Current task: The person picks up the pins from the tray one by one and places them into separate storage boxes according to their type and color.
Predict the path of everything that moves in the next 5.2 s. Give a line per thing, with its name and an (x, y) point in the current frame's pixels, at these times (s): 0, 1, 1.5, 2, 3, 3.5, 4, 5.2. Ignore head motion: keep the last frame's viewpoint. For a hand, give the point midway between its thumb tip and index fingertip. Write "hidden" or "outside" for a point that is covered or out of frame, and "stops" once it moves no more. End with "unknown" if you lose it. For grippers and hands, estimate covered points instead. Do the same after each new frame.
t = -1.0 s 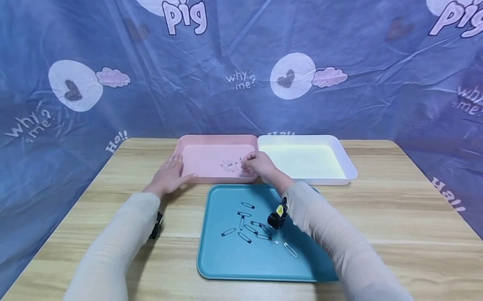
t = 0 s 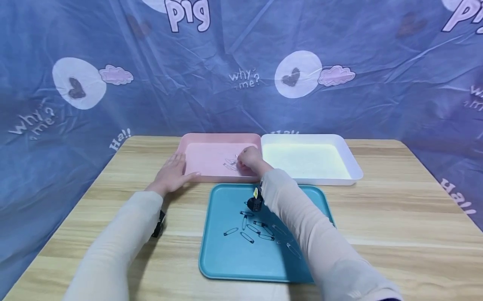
right hand: (244, 161) (245, 163) (246, 163) (255, 166) (269, 193) (279, 213) (285, 224) (287, 233)

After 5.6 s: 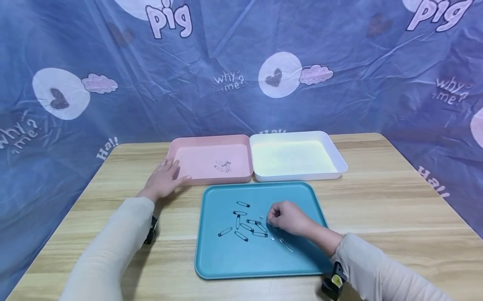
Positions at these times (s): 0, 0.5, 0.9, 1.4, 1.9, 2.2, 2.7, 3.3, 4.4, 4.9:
silver safety pin: (266, 220) (258, 207) (251, 190) (243, 174) (239, 163) (236, 162) (229, 160) (226, 161) stops
right hand: (275, 224) (265, 211) (257, 195) (249, 179) (244, 168) (242, 166) (236, 161) (232, 161) (233, 158) (236, 160)

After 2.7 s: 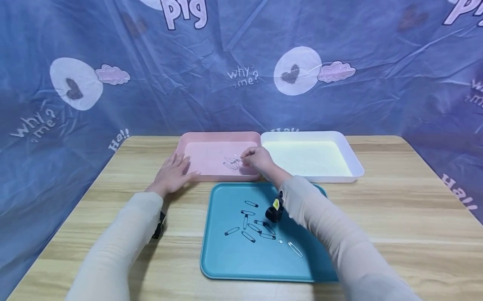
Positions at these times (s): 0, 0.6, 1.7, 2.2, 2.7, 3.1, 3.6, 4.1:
right hand: (246, 160) (242, 159) (243, 156) (246, 159) (253, 170) (260, 179) (272, 192) (284, 205)

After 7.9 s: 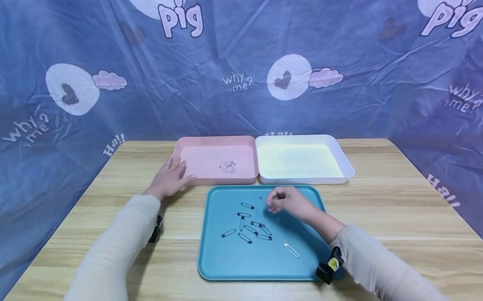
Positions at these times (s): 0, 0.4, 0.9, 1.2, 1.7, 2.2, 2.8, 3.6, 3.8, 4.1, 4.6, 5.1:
silver safety pin: (266, 198) (261, 184) (250, 170) (244, 164) (236, 161) (233, 156) (234, 158) stops
right hand: (272, 205) (265, 191) (256, 175) (250, 168) (241, 160) (240, 157) (239, 158) (238, 157) (239, 157) (243, 157) (250, 165) (257, 176)

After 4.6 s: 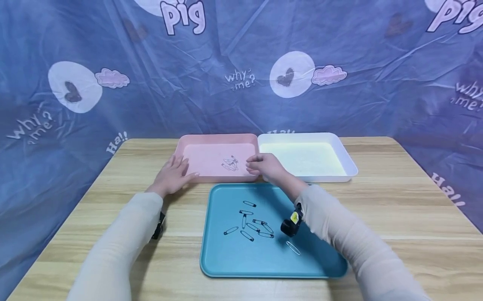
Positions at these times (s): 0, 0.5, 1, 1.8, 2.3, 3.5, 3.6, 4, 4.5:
right hand: (251, 164) (258, 176) (267, 189) (282, 219) (293, 231) (297, 252) (297, 252) (297, 252) (295, 245)

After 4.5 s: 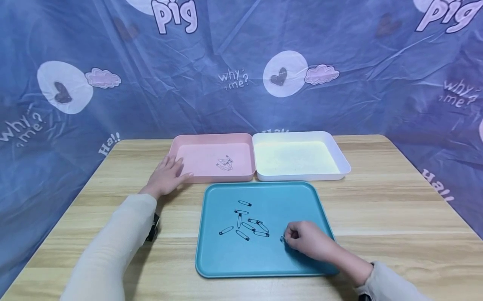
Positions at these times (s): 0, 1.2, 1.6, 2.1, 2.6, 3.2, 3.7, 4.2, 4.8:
silver safety pin: (284, 240) (253, 184) (248, 170) (236, 162) (228, 159) (224, 161) stops
right hand: (291, 244) (258, 185) (251, 170) (241, 160) (233, 157) (229, 159) (228, 165) (228, 162) (236, 156)

